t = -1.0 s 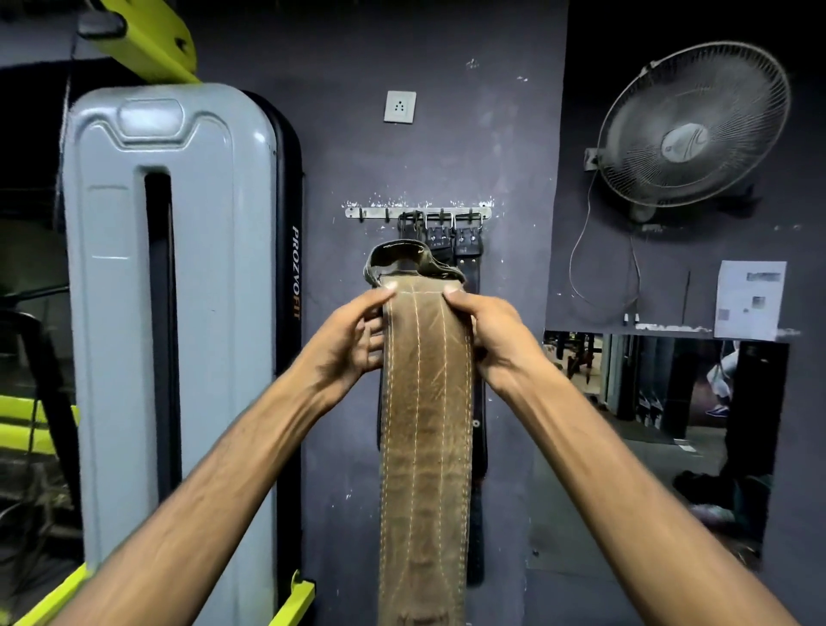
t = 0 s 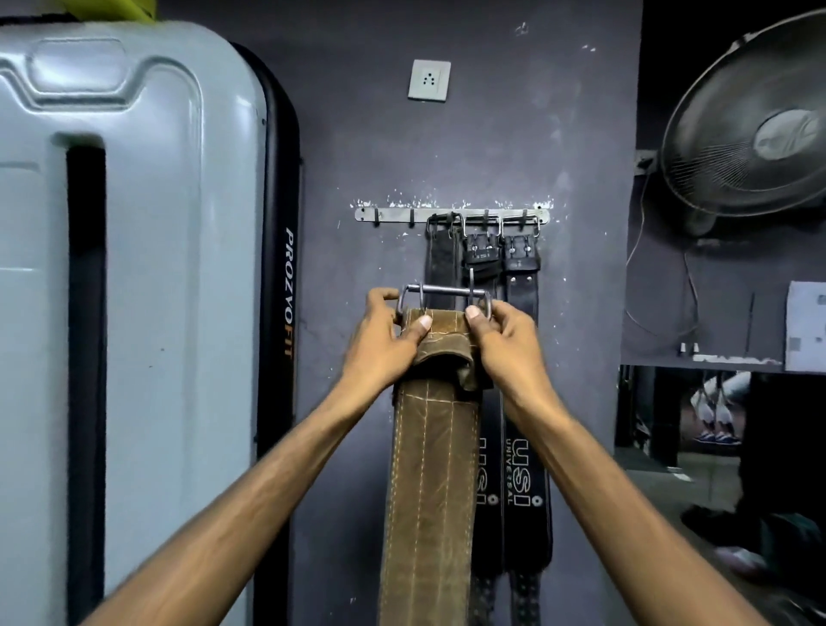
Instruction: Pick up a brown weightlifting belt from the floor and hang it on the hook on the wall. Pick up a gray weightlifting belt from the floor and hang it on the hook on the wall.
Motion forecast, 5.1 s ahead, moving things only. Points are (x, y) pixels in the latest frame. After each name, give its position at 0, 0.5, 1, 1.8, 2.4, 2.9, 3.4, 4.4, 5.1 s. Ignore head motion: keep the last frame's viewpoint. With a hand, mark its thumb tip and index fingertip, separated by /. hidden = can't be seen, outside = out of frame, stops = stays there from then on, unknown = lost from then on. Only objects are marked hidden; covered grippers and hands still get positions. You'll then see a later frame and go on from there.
brown weightlifting belt: (432, 465) (384, 351) (412, 316) (402, 327) (453, 271) stops
left hand: (428, 317)/(404, 298) (401, 276)/(384, 249) (405, 221)/(398, 210) (394, 276)/(381, 254) (350, 533)/(349, 507) outside outside outside outside
right hand: (470, 310)/(463, 319) (426, 280)/(448, 256) (424, 222)/(436, 218) (415, 265)/(429, 238) (392, 493)/(394, 473) outside outside outside outside

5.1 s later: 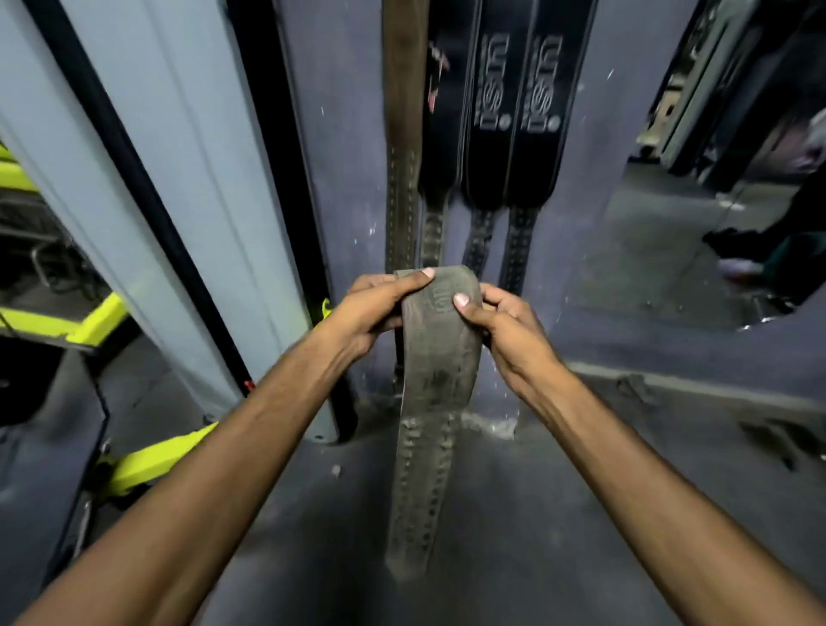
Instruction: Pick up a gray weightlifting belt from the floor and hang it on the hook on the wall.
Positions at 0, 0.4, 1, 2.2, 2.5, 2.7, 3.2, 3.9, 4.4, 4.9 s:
gray weightlifting belt: (432, 387) (462, 231) outside outside outside outside outside outside outside outside
left hand: (435, 278)/(435, 290) outside unknown
right hand: (454, 301)/(446, 290) outside unknown

